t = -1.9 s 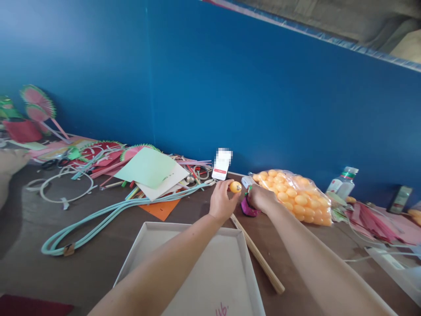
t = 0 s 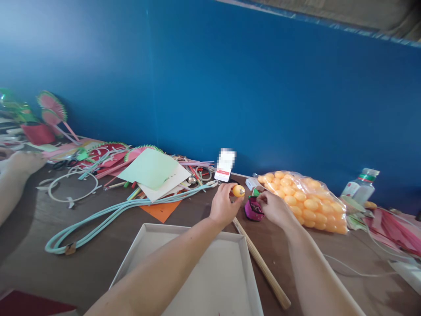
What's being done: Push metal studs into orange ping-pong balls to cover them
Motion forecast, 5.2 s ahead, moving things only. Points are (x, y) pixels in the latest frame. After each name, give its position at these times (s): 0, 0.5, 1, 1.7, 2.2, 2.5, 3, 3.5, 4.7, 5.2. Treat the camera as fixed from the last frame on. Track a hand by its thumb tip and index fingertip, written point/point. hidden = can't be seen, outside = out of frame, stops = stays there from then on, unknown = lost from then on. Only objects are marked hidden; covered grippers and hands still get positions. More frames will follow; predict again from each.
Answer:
orange ping-pong ball with studs: (238, 190) (239, 191) (239, 192) (239, 192) (239, 193) (238, 192) (244, 195) (246, 197) (246, 199) (246, 200)
small metal stud: hidden hidden hidden hidden hidden (255, 191) (253, 197) (252, 199) stops
left hand: (241, 197)/(239, 185) (242, 197)/(239, 186) (242, 198)/(238, 186) (241, 198)/(239, 187) (242, 199)/(239, 187) (242, 198)/(238, 186) (246, 201)/(242, 185) (246, 204)/(246, 189) (249, 207)/(246, 194) (250, 207)/(247, 195)
right hand: (260, 201)/(258, 202) (260, 195)/(261, 197) (263, 198)/(260, 198) (254, 204)/(253, 204) (255, 205)/(255, 205) (256, 194)/(255, 193) (258, 198)/(257, 196) (257, 200)/(255, 198) (256, 201)/(256, 204) (256, 203)/(257, 205)

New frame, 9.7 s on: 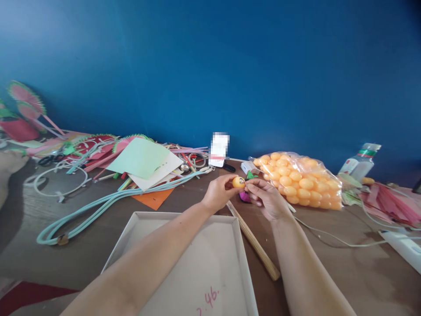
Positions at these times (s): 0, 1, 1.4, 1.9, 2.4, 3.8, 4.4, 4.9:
orange ping-pong ball with studs: (239, 183) (241, 184) (241, 185) (241, 184) (240, 184) (241, 182) (239, 179) (231, 174)
left hand: (243, 190)/(239, 177) (242, 192)/(241, 178) (243, 192)/(241, 178) (244, 192)/(242, 178) (243, 192)/(241, 178) (243, 190)/(242, 176) (243, 187)/(240, 173) (236, 179)/(231, 168)
right hand: (249, 185)/(247, 184) (250, 185)/(249, 187) (249, 186)/(250, 187) (249, 186)/(250, 187) (247, 185)/(248, 183) (245, 184)/(242, 179) (250, 179)/(243, 177) (241, 183)/(239, 182)

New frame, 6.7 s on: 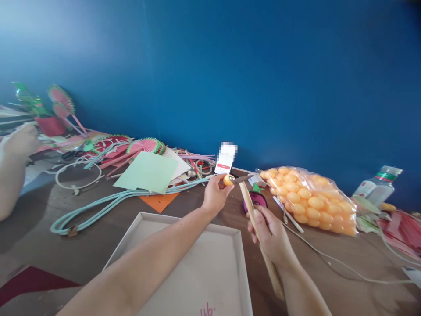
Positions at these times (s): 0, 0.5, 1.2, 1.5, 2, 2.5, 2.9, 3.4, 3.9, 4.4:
orange ping-pong ball with studs: (229, 180) (230, 179) (231, 177) (229, 177) (228, 177) (228, 177) (227, 177) (213, 170) (225, 175) (229, 176)
wooden-handled hammer: (257, 226) (260, 228) (260, 225) (256, 224) (254, 224) (256, 223) (253, 224) (249, 227) (251, 239) (252, 245)
left hand: (233, 184)/(227, 175) (233, 185)/(228, 175) (236, 183)/(229, 173) (235, 183)/(228, 174) (233, 182)/(226, 173) (234, 182)/(226, 173) (233, 182)/(226, 173) (219, 173)/(213, 168) (227, 178)/(220, 169) (232, 183)/(226, 172)
right hand: (255, 212)/(248, 213) (258, 211)/(250, 211) (260, 214)/(253, 211) (255, 215)/(249, 211) (254, 214)/(248, 212) (256, 215)/(249, 211) (252, 215)/(247, 212) (245, 217)/(243, 214) (247, 223)/(242, 221) (257, 200)/(254, 199)

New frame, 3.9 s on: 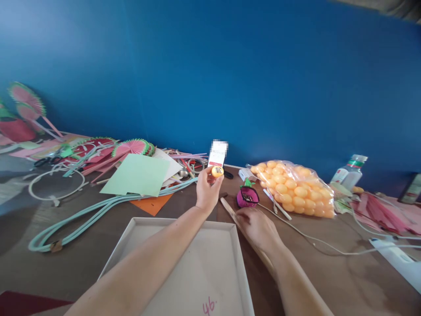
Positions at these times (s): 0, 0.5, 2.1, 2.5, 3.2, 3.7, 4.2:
orange ping-pong ball with studs: (217, 172) (221, 173) (224, 176) (224, 177) (226, 178) (230, 182) (233, 183)
small metal stud: hidden hidden hidden (254, 184) (253, 185) (244, 189) (242, 188)
left hand: (220, 175)/(213, 167) (224, 179)/(218, 170) (227, 181)/(222, 172) (227, 181)/(223, 173) (229, 184)/(224, 174) (233, 188)/(229, 176) (237, 190)/(233, 177)
right hand: (240, 216)/(236, 215) (249, 194)/(246, 193) (248, 193)/(247, 192) (253, 185)/(255, 182) (254, 186)/(255, 183) (246, 189)/(247, 186) (245, 189)/(243, 188)

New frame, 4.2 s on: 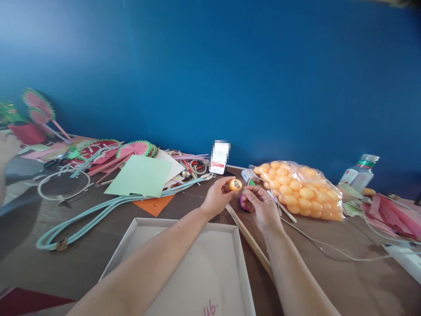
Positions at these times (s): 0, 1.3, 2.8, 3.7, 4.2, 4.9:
left hand: (239, 192)/(235, 178) (242, 196)/(239, 182) (240, 197)/(240, 183) (241, 198)/(240, 185) (240, 198)/(241, 186) (240, 195)/(240, 181)

